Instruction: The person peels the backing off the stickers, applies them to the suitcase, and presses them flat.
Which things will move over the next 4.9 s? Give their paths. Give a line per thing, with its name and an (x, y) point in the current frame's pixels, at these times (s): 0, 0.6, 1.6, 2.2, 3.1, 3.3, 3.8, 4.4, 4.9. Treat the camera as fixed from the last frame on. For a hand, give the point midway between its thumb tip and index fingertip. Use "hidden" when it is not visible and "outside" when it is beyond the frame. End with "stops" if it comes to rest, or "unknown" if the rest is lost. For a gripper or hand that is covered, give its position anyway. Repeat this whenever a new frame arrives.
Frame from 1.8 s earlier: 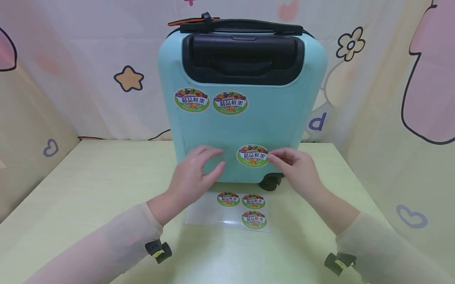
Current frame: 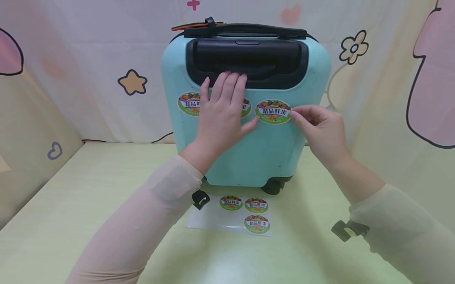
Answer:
right hand: (289, 114) (289, 114) (288, 113) (288, 114) (281, 126) (256, 144) (266, 139) (257, 138) (269, 131)

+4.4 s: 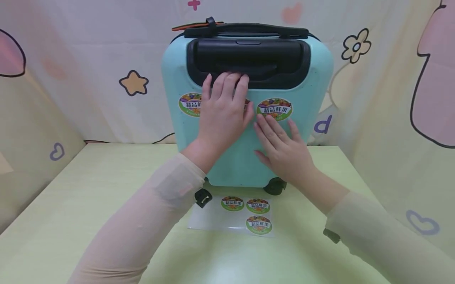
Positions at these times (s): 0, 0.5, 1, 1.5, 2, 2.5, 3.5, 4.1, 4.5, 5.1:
left hand: (250, 93) (249, 93) (250, 93) (250, 93) (250, 93) (249, 92) (250, 92) (250, 92) (251, 102) (235, 167)
right hand: (258, 138) (271, 132) (261, 130) (256, 125) (259, 124) (268, 124) (263, 130) (273, 136) (282, 148) (262, 185)

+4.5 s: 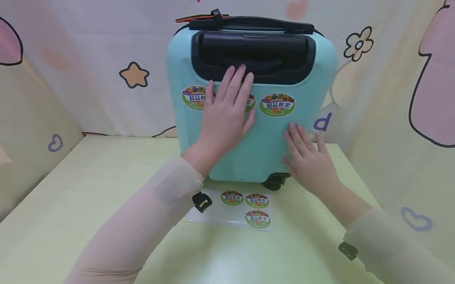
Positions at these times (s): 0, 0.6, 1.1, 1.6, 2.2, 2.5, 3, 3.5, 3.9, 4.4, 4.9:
oval fruit sticker: (232, 198) (232, 198) (232, 198) (232, 198) (231, 207) (257, 247) (253, 239) (238, 216) (238, 215) (237, 214) (246, 206)
white sticker backing sheet: (231, 208) (231, 208) (231, 208) (231, 208) (232, 219) (260, 262) (258, 257) (239, 230) (238, 228) (237, 227) (239, 222)
left hand: (254, 97) (236, 162) (230, 187) (225, 194) (224, 202) (229, 208) (242, 219) (237, 211) (237, 206) (233, 204) (238, 204)
right hand: (284, 144) (263, 181) (254, 199) (253, 208) (250, 206) (244, 207) (254, 221) (250, 211) (247, 212) (244, 210) (240, 209)

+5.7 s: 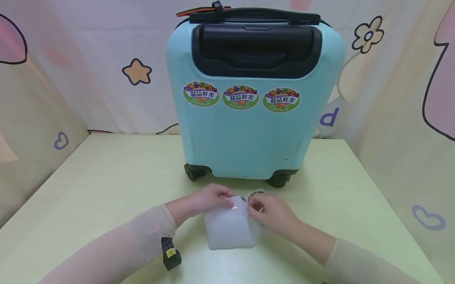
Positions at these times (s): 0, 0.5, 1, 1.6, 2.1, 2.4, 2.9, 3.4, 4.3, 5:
oval fruit sticker: (248, 207) (247, 204) (259, 196) (248, 185) (249, 177) (250, 176) (242, 166) (238, 159) (204, 125) (201, 122)
left hand: (236, 199) (227, 194) (225, 195) (240, 182) (252, 184) (246, 178) (233, 166) (227, 160) (184, 113) (187, 109)
right hand: (249, 205) (255, 200) (266, 194) (260, 187) (251, 183) (251, 179) (257, 169) (253, 161) (223, 129) (219, 126)

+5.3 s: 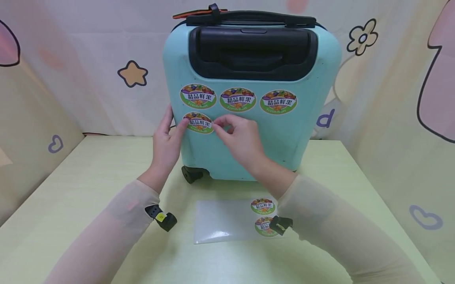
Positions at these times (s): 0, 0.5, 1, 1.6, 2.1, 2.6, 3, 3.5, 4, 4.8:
left hand: (186, 111) (182, 108) (191, 108) (193, 121) (199, 126) (198, 128) (200, 135) (207, 136) (212, 139) (216, 131)
right hand: (216, 127) (216, 128) (215, 128) (216, 128) (216, 129) (236, 87) (238, 90) stops

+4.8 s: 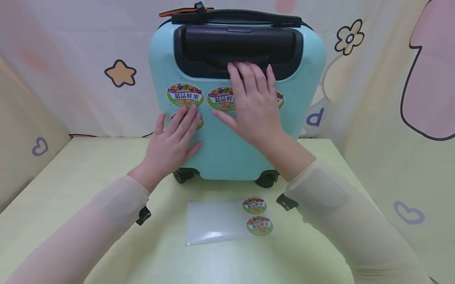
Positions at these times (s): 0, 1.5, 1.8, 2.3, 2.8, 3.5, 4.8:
white sticker backing sheet: (229, 220) (229, 220) (229, 220) (229, 220) (227, 220) (214, 200) (217, 206)
left hand: (205, 131) (216, 166) (215, 171) (214, 186) (226, 218) (239, 212) (236, 215)

